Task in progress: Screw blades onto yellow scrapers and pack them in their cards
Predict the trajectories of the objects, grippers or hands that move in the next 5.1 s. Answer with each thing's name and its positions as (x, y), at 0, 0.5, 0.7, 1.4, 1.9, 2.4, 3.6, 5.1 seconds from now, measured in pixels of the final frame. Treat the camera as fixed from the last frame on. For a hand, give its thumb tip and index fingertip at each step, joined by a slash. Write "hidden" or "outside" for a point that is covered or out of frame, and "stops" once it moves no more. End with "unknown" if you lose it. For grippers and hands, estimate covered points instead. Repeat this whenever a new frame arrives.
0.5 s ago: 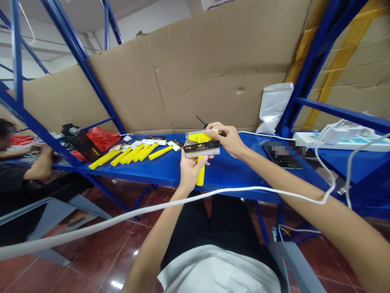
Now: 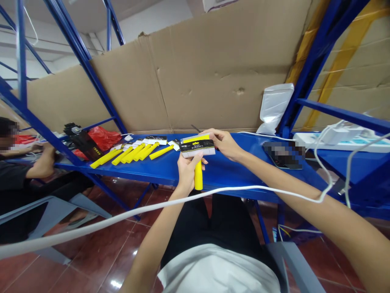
yellow scraper: (198, 161) (198, 163) (201, 160) (200, 165) (186, 168) (186, 167) (195, 153) (158, 151)
black and white packaging card: (197, 147) (198, 144) (202, 141) (205, 141) (191, 142) (192, 143) (201, 143) (172, 144)
small red-handled screwdriver: (202, 133) (203, 132) (208, 130) (213, 129) (205, 135) (208, 140) (207, 134) (210, 142)
left hand: (205, 151)/(195, 150) (204, 148)/(199, 148) (208, 150)/(205, 150) (205, 147)/(205, 154) (189, 149)/(185, 160) (190, 151)/(187, 158) (203, 157)/(197, 145) (171, 146)/(169, 141)
right hand: (209, 133)/(201, 141) (203, 139)/(202, 139) (206, 135)/(207, 137) (216, 120)/(214, 133) (202, 143)/(201, 140) (199, 146)/(198, 136) (206, 134)/(210, 142) (217, 149)/(209, 147)

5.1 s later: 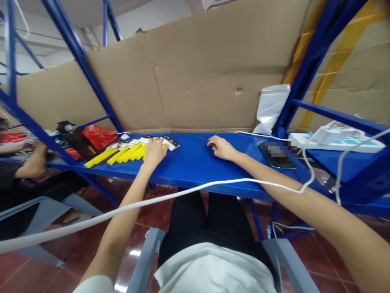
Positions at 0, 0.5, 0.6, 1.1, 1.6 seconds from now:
left hand: (168, 145)/(165, 140) (176, 154)/(174, 150) (175, 154)/(173, 149) (167, 158)/(172, 155) (170, 157)/(172, 157)
right hand: (214, 148)/(206, 147) (216, 144)/(212, 141) (215, 139)/(212, 136) (222, 136)/(218, 133) (218, 136)/(216, 135)

